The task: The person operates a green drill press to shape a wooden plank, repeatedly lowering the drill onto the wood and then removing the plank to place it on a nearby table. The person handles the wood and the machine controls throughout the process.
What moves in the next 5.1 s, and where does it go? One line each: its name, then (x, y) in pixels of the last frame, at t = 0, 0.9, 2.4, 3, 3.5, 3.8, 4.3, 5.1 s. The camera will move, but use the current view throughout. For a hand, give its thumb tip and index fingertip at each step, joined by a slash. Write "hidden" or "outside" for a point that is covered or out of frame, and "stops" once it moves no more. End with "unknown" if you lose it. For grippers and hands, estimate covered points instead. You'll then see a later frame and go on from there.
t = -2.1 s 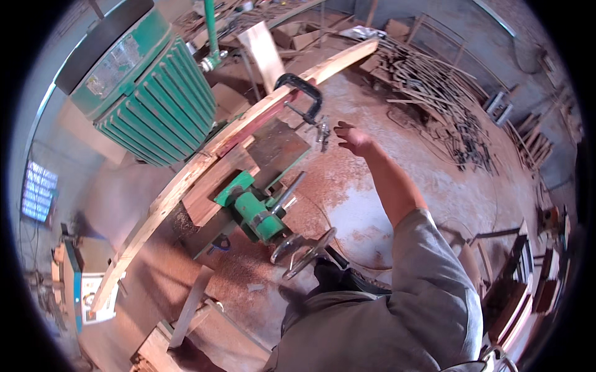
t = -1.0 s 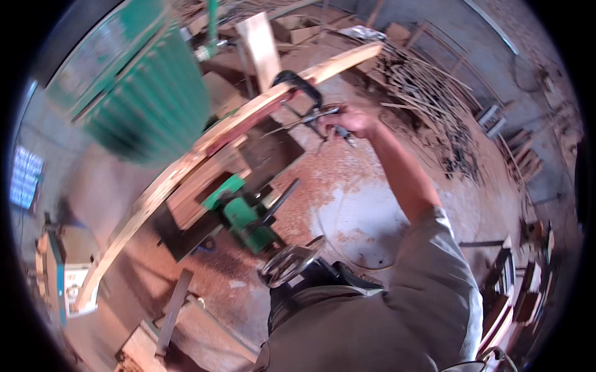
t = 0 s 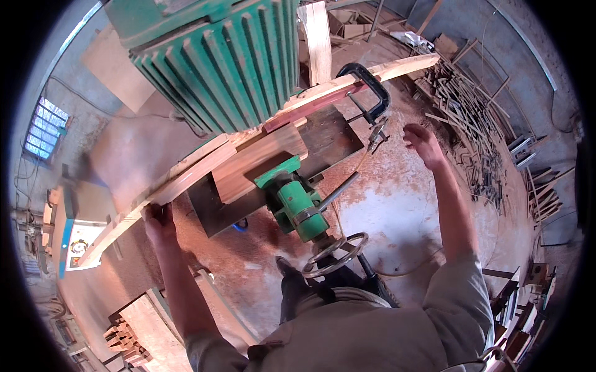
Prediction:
short wooden plank: (193, 174) (223, 157) (219, 158) stops
green drill feed lever with white grip: hidden hidden hidden hidden (507, 29) (498, 51) (476, 104) (458, 128)
left hand: (147, 207)/(151, 201) (182, 181)/(185, 179) (184, 184)/(186, 181) (184, 179)/(186, 176) stops
right hand: (408, 134)/(405, 128) (373, 183)/(363, 182) unknown

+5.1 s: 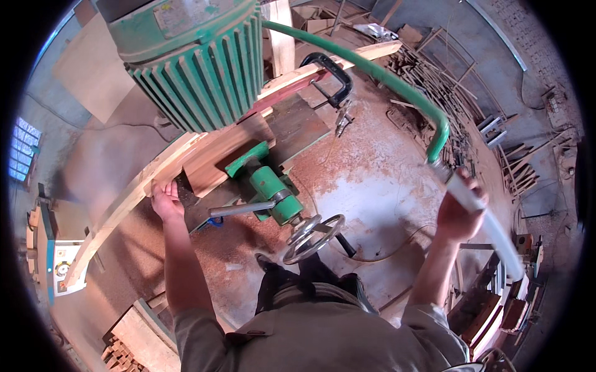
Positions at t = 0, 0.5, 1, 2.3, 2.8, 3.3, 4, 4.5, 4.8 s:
short wooden plank: (186, 156) (188, 156) (190, 158) (202, 230) (184, 240) (168, 194) (161, 184) (157, 186) (147, 184)
metal air blow gun: (343, 119) (343, 119) (343, 119) (343, 119) (340, 118) (343, 103) (313, 89) (312, 84) (324, 82)
green drill feed lever with white grip: (419, 100) hidden hidden outside stops
metal vise clamping lever: (235, 209) (235, 209) (315, 175) (308, 174) stops
left hand: (154, 182)/(157, 179) (153, 189)/(154, 186) (156, 184)/(159, 181) (149, 273)/(156, 258) (147, 294)/(153, 283) (126, 249)/(133, 242) (113, 227)/(113, 226) (104, 224)/(104, 222) (102, 232)/(104, 227)
right hand: (487, 213)/(480, 193) outside (328, 142)/(325, 148) (312, 173)/(304, 163) (343, 117)/(338, 114) (336, 105)/(337, 112) (303, 96)/(308, 101) (305, 89)/(311, 96) (317, 87)/(318, 90)

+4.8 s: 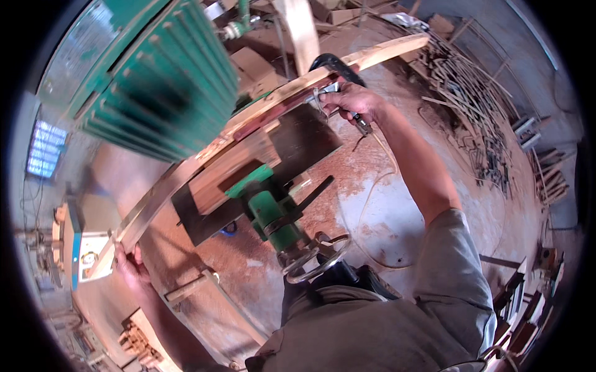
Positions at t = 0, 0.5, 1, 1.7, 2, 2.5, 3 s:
short wooden plank: (158, 200) (165, 193) (174, 192) (184, 184) (193, 174) (202, 170) (204, 168)
metal air blow gun: (331, 91) (367, 113) (379, 104) (356, 131) stops
left hand: (118, 246)/(120, 240) (127, 231)/(131, 227) (134, 232)/(141, 225) (143, 215)/(146, 210) (149, 206)/(153, 198) (163, 201)/(166, 197) (167, 198)/(170, 196)
right hand: (323, 97)/(325, 99) (369, 119)/(365, 114) (377, 113)/(369, 103) (374, 113)/(371, 105) (394, 111)/(390, 104) (387, 178)/(383, 168) (341, 156)/(327, 166)

